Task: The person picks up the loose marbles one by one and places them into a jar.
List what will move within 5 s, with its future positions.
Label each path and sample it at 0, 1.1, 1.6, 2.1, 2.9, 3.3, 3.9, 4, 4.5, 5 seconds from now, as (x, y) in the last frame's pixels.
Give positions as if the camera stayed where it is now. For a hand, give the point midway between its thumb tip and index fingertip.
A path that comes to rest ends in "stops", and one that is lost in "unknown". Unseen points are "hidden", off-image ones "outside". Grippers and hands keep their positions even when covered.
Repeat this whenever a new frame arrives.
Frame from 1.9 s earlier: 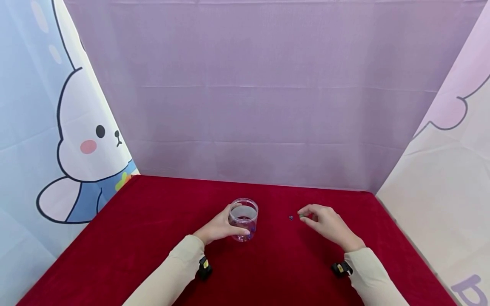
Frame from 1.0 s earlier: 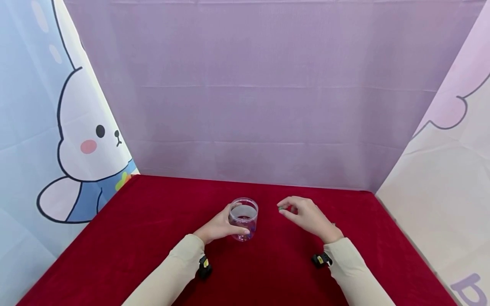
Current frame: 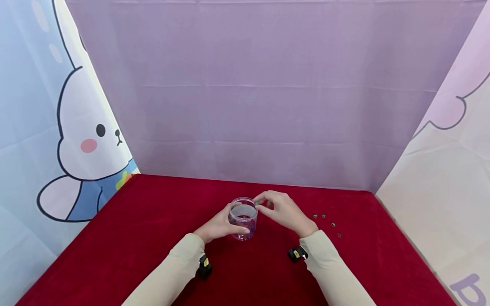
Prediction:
right hand: (254, 207) (249, 206) (256, 207) (269, 210) (298, 218) (313, 220) (332, 223) (334, 225) (338, 229) (337, 234)

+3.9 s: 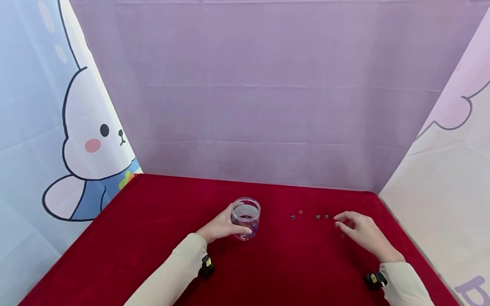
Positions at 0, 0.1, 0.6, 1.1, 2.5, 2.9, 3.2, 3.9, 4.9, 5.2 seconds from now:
small glass marble: (342, 236) (342, 236) (342, 236) (342, 236) (342, 232) (339, 227) (337, 225) (327, 218) (307, 214) (300, 213)
right hand: (335, 223) (337, 225) (341, 229) (340, 235) (339, 235) (336, 231) (334, 227) (325, 222) (304, 217) (297, 216)

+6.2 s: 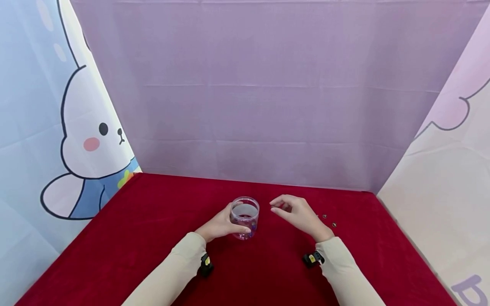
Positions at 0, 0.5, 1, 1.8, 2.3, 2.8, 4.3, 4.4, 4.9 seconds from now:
small glass marble: (273, 206) (263, 204) (255, 205) hidden hidden hidden hidden hidden hidden
right hand: (270, 209) (260, 207) (252, 208) (252, 208) (259, 208) (273, 211) (320, 214) (322, 214) (330, 215)

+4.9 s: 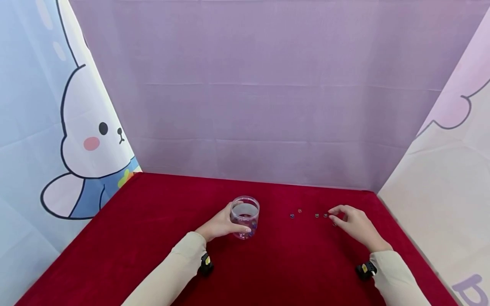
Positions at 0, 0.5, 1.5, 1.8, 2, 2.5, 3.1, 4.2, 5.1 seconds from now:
small glass marble: (335, 224) (335, 224) (333, 224) (334, 224) (334, 224) (333, 222) (331, 218) hidden (310, 204)

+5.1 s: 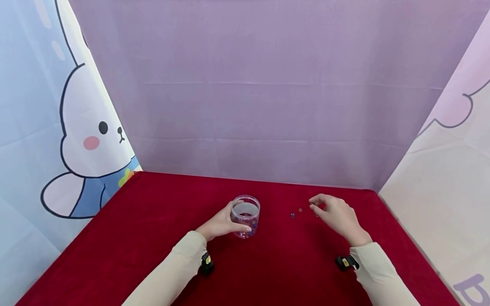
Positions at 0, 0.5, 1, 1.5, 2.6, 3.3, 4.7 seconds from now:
small glass marble: (312, 203) (299, 202) (287, 199) (276, 199) (259, 199) hidden hidden
right hand: (310, 207) (297, 206) (285, 202) (274, 201) (255, 201) (249, 201) (267, 202)

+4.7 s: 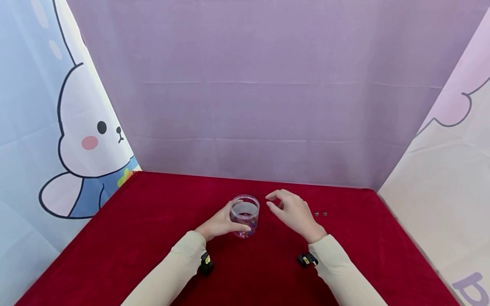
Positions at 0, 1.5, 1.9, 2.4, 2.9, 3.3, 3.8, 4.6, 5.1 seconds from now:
small glass marble: (325, 214) (325, 214) (325, 214) (325, 214) (325, 214) (326, 211) (326, 211) (326, 208) (321, 203)
right hand: (265, 203) (314, 210) (321, 208) (329, 208) (326, 211) (325, 215) (325, 216) (324, 212) (320, 207)

